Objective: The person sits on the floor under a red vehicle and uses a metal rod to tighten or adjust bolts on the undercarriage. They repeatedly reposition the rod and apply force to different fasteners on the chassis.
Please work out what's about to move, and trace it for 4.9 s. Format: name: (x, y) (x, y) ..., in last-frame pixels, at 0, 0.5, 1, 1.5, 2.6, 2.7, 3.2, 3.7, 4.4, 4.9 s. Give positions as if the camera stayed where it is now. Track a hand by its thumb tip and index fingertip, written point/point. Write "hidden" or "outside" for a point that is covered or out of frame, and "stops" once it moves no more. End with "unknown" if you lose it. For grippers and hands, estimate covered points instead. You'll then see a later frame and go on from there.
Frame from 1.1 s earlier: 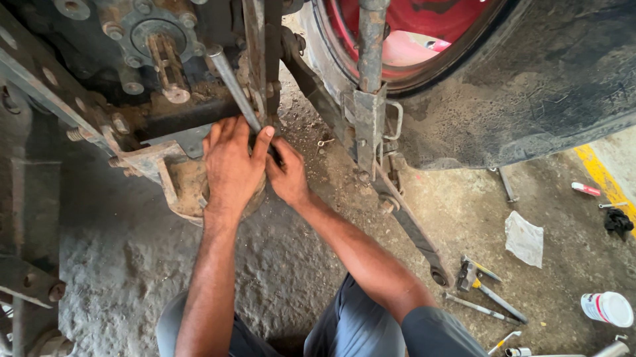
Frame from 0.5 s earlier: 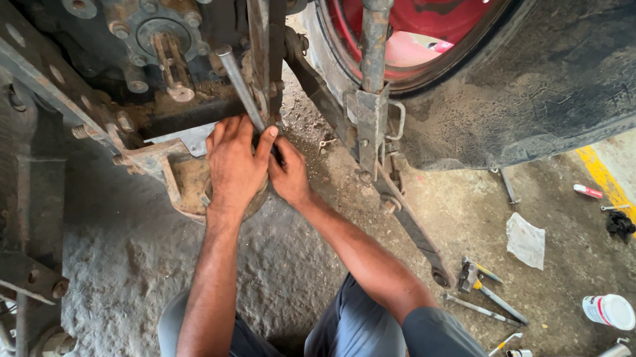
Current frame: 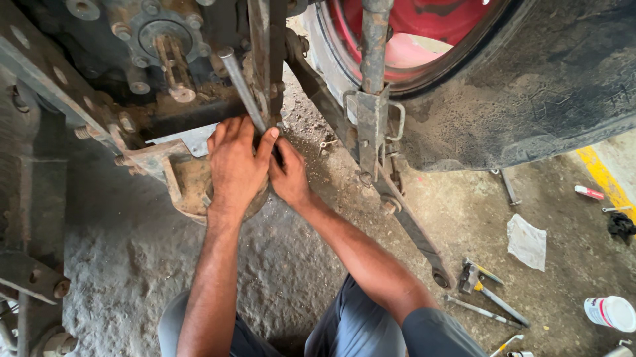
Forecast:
long steel rod wrench: (255, 116) (256, 116) (256, 117) (256, 118) (256, 118) (255, 118) (257, 118) (259, 119) (271, 114) (285, 116)
right hand: (269, 153)/(269, 141) (268, 153)/(268, 139) (269, 153)/(268, 142) (268, 154)/(269, 143) (269, 154)/(269, 143) (270, 154)/(269, 144) (270, 153)/(268, 140) (269, 152)/(269, 139) (272, 148)/(269, 139) (276, 142)/(274, 149)

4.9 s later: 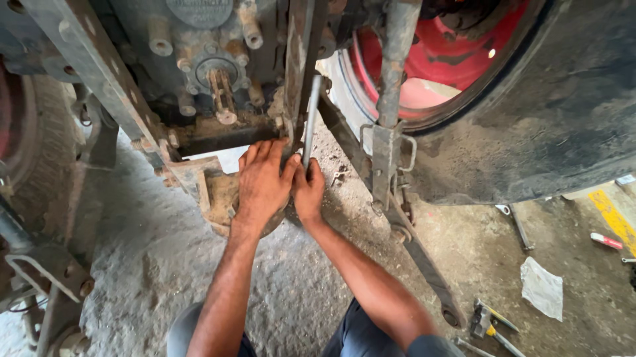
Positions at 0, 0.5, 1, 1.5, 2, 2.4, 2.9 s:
long steel rod wrench: (308, 142) (303, 144) (308, 150) (309, 151) (315, 157) (324, 159) (304, 188)
right hand: (298, 164)/(295, 170) (297, 164)/(297, 171) (300, 169)/(298, 175) (301, 171)/(301, 177) (304, 170)/(307, 180) (315, 167)/(314, 175) (307, 198)/(304, 202)

